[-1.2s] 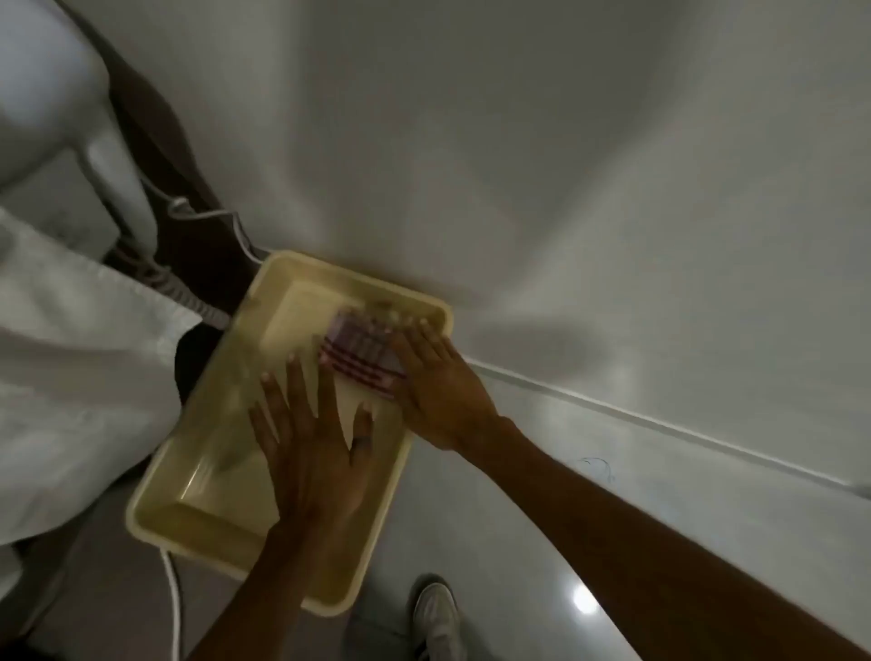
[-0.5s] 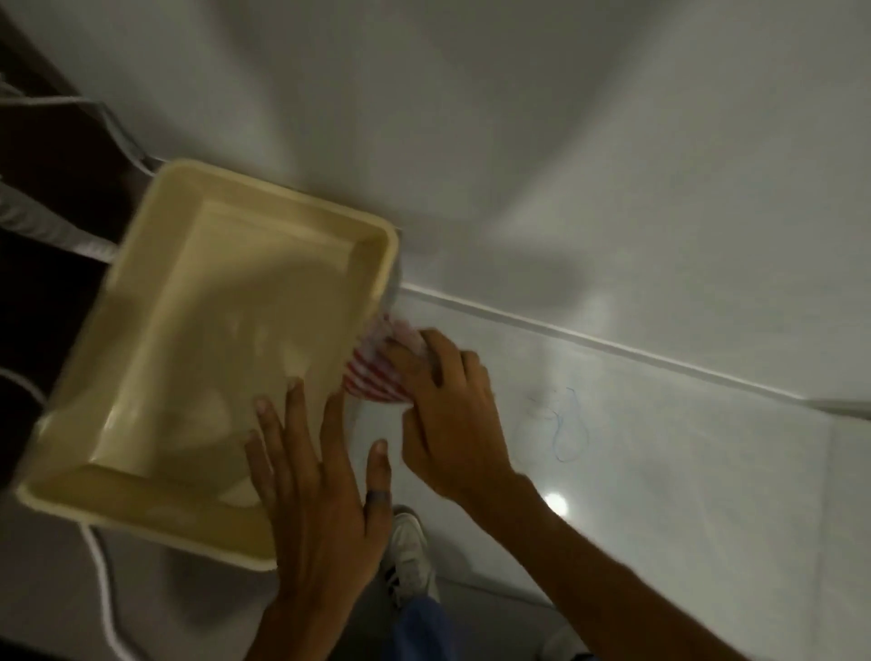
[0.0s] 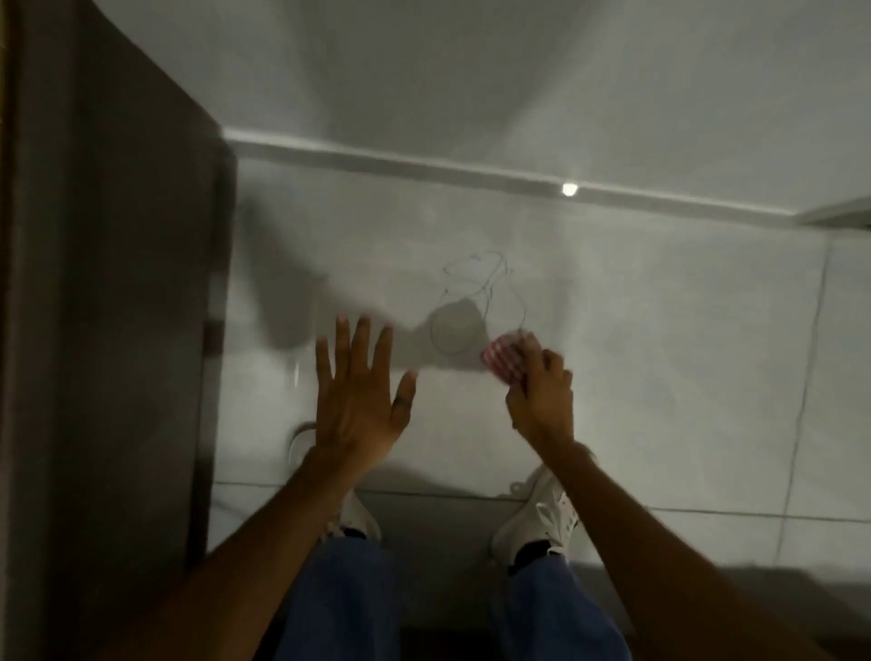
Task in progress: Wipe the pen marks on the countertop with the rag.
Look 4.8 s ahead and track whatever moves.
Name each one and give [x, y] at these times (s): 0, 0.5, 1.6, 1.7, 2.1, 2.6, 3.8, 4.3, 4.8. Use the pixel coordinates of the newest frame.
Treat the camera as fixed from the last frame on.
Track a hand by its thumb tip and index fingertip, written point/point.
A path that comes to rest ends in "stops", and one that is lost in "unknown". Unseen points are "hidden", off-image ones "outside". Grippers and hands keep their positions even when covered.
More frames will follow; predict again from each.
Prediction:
red and white striped rag: [510, 357] [513, 333] [496, 313] [490, 364] [478, 259] [451, 295] [450, 363] [436, 315] [505, 261]
left hand: [411, 368]/[384, 323] [414, 350]/[400, 318] [414, 346]/[405, 313] [417, 346]/[407, 313] [414, 339]/[400, 307] stops
right hand: [517, 387]/[528, 337] [497, 343]/[508, 312] [479, 327]/[494, 296] [471, 383]/[484, 351] [460, 277]/[471, 243] [450, 316]/[443, 283] [456, 389]/[436, 361] [429, 342]/[424, 308] [489, 277]/[501, 246]

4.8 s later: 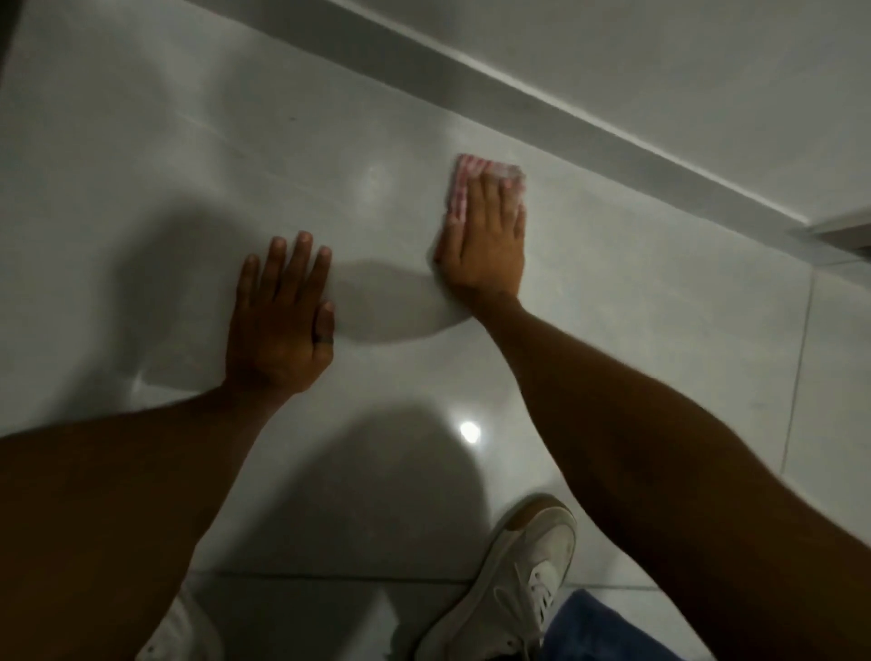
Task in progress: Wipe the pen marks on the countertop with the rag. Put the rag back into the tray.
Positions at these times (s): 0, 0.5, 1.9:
red and white striped rag: [486, 199] [399, 315] hidden
right hand: [459, 219]/[481, 178] [365, 355]/[383, 299] unknown

